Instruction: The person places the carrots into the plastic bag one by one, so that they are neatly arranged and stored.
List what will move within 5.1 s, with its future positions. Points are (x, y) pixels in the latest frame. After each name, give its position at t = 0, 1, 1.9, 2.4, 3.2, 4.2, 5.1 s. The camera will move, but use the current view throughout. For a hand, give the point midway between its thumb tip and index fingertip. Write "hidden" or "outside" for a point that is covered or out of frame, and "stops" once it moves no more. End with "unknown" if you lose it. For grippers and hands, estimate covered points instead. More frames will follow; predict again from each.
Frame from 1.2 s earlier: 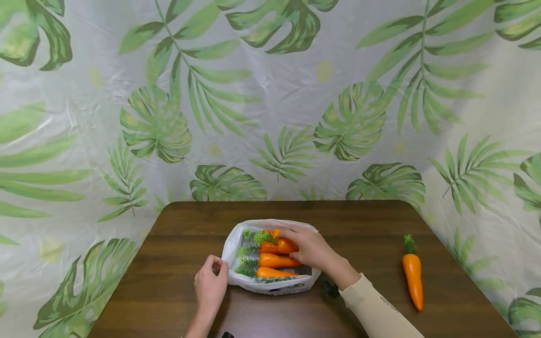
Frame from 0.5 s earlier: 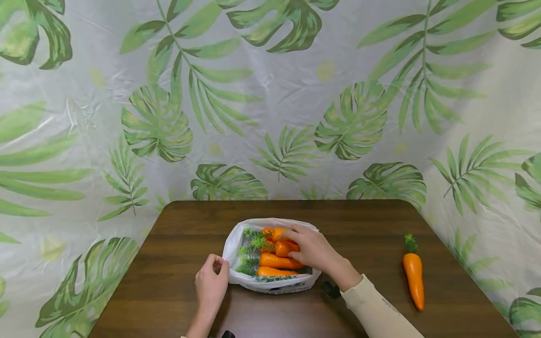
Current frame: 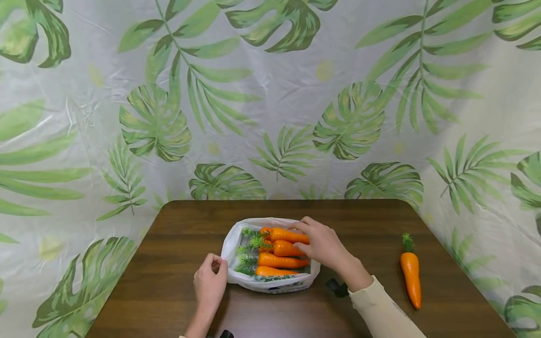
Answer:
orange carrot with green top: (411, 270) (411, 270) (411, 270) (408, 270) (405, 270) (403, 268) (394, 260)
right hand: (295, 237) (346, 234) (387, 241) (399, 247) (399, 254) (401, 255) (389, 248)

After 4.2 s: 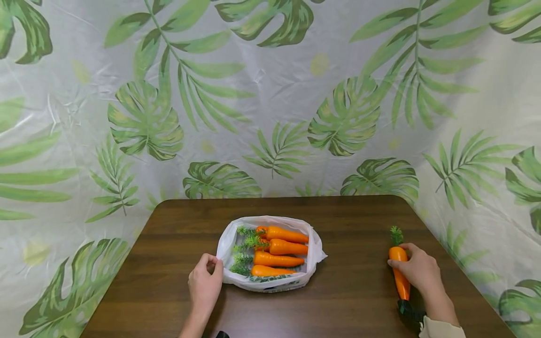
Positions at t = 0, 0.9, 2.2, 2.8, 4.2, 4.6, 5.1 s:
orange carrot with green top: (399, 267) (390, 259) (352, 237) (331, 231) (270, 233) (269, 242) (272, 250)
right hand: (397, 252) (385, 245) (346, 225) (325, 217) (268, 232) (268, 240) (271, 250)

